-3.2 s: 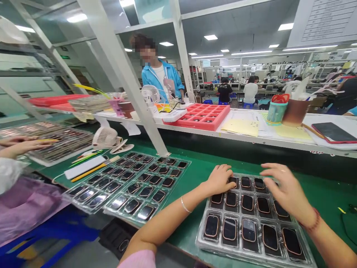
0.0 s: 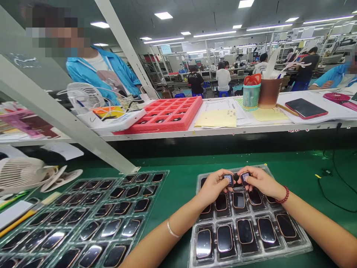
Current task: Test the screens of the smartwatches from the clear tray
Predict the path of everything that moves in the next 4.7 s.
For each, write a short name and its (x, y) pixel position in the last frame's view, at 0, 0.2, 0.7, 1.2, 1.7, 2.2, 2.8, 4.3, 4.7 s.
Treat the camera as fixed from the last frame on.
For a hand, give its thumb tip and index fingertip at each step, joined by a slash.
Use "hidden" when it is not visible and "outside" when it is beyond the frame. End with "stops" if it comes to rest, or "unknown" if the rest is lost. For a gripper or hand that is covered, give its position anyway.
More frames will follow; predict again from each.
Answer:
right hand: (242, 177)/(238, 176) (242, 178)/(237, 176) (241, 179)/(237, 177) (245, 184)/(236, 175) (244, 186)/(235, 178) (242, 183)/(235, 176) (244, 183)/(235, 177) stops

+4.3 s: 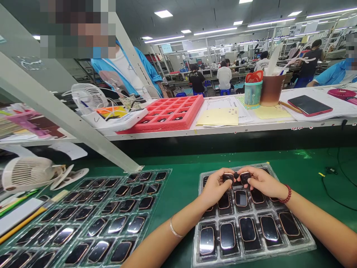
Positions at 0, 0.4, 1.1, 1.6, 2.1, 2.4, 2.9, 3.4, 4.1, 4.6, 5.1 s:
left hand: (234, 182)/(235, 173) (234, 182)/(235, 172) (234, 183)/(235, 173) (230, 188)/(235, 171) (235, 183)/(235, 169) (234, 180)/(234, 166) (238, 187)/(237, 169) (238, 186)/(237, 170) (235, 180)/(235, 169) (232, 180)/(233, 171) (225, 176)/(228, 171)
right hand: (247, 183)/(237, 174) (247, 184)/(236, 176) (247, 185)/(236, 177) (247, 181)/(237, 172) (246, 182)/(237, 175) (246, 179)/(237, 167) (244, 184)/(237, 174) (244, 185)/(237, 176) (245, 180)/(238, 170) (245, 181)/(239, 174) (246, 172)/(242, 170)

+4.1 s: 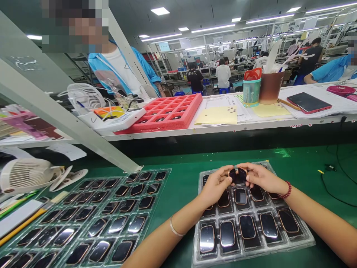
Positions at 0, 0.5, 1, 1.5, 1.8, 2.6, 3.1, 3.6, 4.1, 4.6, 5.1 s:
rose-gold smartwatch: (233, 175) (228, 177) (223, 178) (222, 178) (222, 178) (222, 178) hidden hidden hidden hidden hidden
rose-gold smartwatch: hidden hidden (250, 172) (250, 172) (249, 172) (243, 155) (245, 165) (243, 167) stops
rose-gold smartwatch: hidden hidden hidden (267, 169) (260, 167) (257, 160) (255, 163) (257, 167) stops
left hand: (234, 179)/(234, 168) (231, 179)/(232, 169) (224, 174)/(227, 170) (255, 175)/(250, 170) (252, 174)/(247, 169) (242, 155)/(243, 148) (246, 167)/(247, 160) (244, 173)/(247, 164) (245, 171)/(247, 165) (246, 166)/(247, 165) (246, 166)/(247, 166)
right hand: (244, 178)/(237, 169) (245, 179)/(238, 172) (245, 170)/(241, 169) (266, 173)/(267, 171) (256, 164)/(259, 163) (261, 160)/(253, 153) (259, 163)/(251, 157) (256, 169)/(250, 163) (256, 169)/(251, 165) (257, 174)/(250, 163) (256, 173)/(250, 167)

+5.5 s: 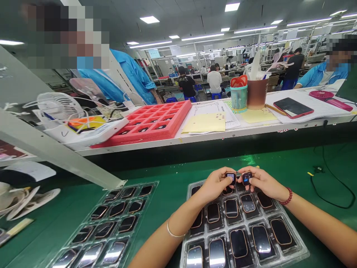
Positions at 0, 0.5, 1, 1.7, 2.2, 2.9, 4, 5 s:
left hand: (236, 178)/(237, 175) (234, 180)/(237, 174) (234, 183)/(237, 175) (234, 179)/(236, 176) (234, 179)/(237, 176) (232, 181)/(236, 175) (229, 184)/(234, 170) (229, 181)/(233, 166)

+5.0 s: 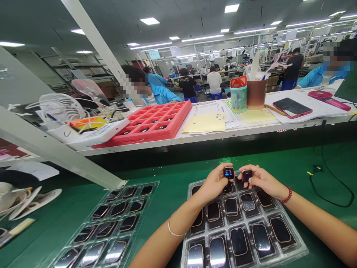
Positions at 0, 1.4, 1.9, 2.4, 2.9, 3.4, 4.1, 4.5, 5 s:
left hand: (229, 180)/(233, 166) (233, 173)/(235, 171) (231, 180)/(234, 168) (231, 174)/(234, 171) (231, 175)/(234, 171) (231, 177)/(233, 170) (231, 180)/(232, 169) stops

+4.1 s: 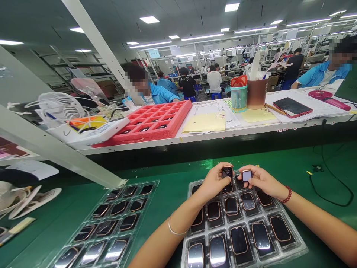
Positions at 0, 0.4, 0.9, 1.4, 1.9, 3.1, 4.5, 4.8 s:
left hand: (232, 180)/(233, 168) (231, 180)/(233, 168) (232, 179)/(234, 171) (226, 183)/(234, 168) (233, 180)/(234, 171) (233, 180)/(234, 170) (235, 172)/(235, 175) (234, 171)/(235, 173)

